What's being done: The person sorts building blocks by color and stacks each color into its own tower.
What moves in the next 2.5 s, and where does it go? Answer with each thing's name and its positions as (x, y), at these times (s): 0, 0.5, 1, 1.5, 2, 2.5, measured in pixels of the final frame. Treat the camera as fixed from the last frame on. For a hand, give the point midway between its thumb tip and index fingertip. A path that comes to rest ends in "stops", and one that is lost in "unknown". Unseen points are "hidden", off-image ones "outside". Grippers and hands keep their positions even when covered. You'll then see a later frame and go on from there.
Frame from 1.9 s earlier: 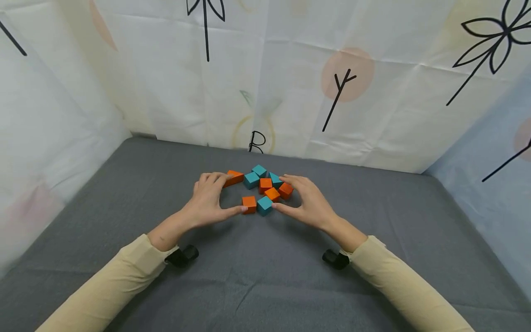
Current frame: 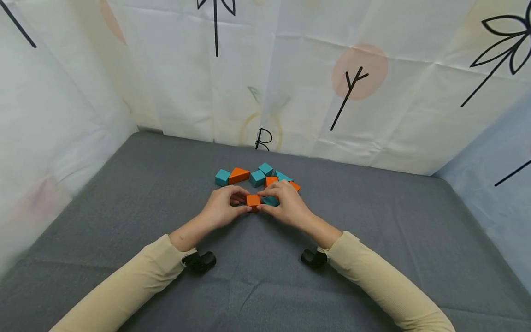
orange cube: (253, 202) (242, 203) (223, 206) (213, 212) stops
left hand: (248, 202) (236, 202) (218, 206) (207, 211) stops
right hand: (256, 202) (244, 203) (225, 208) (215, 214) (215, 214) (226, 202)

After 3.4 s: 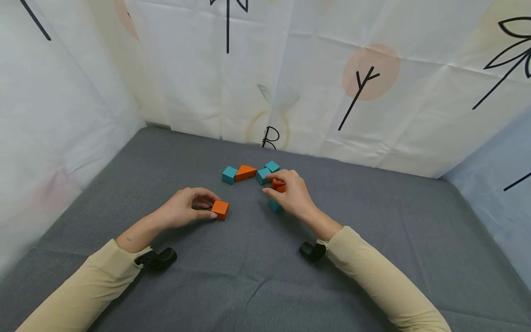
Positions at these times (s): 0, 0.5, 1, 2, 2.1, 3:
orange cube: (278, 184) (278, 184) (278, 182) (274, 179) (272, 180) (250, 197)
right hand: (263, 184) (276, 180) (275, 179) (271, 175) (269, 176) (245, 195)

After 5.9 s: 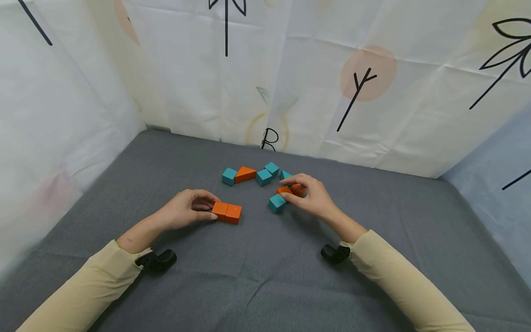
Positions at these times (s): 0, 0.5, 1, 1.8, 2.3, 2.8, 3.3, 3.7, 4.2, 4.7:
orange cube: (284, 191) (284, 192) (284, 193) (284, 186) (265, 189) (244, 196) (227, 200) (219, 204) stops
right hand: (280, 190) (285, 192) (284, 195) (283, 185) (264, 188) (243, 195) (226, 200) (217, 203) (217, 203) (225, 201)

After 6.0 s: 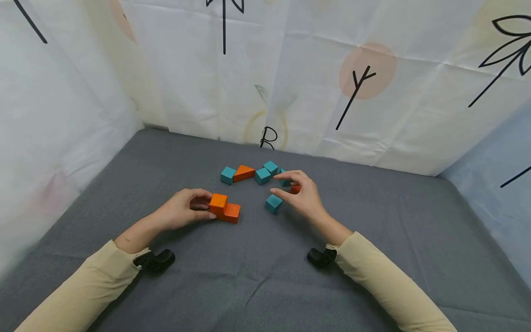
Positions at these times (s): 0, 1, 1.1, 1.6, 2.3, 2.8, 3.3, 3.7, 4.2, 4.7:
orange cube: (295, 189) (299, 188) (299, 188) (299, 188) (299, 188) (296, 184) (282, 186) (270, 190) (254, 197) (240, 204)
right hand: (272, 185) (292, 183) (293, 184) (296, 187) (296, 187) (293, 182) (279, 185) (266, 190) (250, 196) (236, 203)

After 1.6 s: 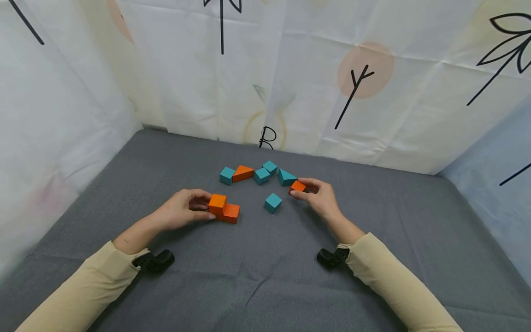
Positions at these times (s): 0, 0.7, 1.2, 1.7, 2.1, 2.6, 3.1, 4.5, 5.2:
orange cube: (298, 188) (298, 188) (295, 183) (281, 186) (269, 190) (253, 197) (239, 204) (231, 206) (231, 206)
right hand: (295, 187) (295, 187) (292, 182) (278, 185) (265, 190) (249, 196) (235, 203) (235, 196) (241, 174)

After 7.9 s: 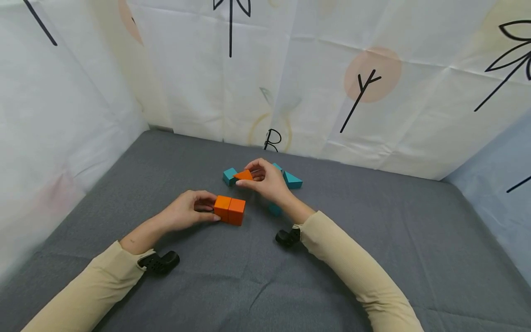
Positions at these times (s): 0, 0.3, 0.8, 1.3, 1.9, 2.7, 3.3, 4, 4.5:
orange triangular block: (244, 175) (245, 178) (244, 184) (236, 194) (230, 199) (231, 200) (236, 202) stops
left hand: (217, 211) (218, 211) (218, 211) (218, 211) (218, 211) (218, 211) (224, 209) (235, 194) (258, 196)
right hand: (240, 176) (237, 176) (236, 180) (226, 192) (220, 199) (220, 200) (233, 199) (264, 199) (277, 202)

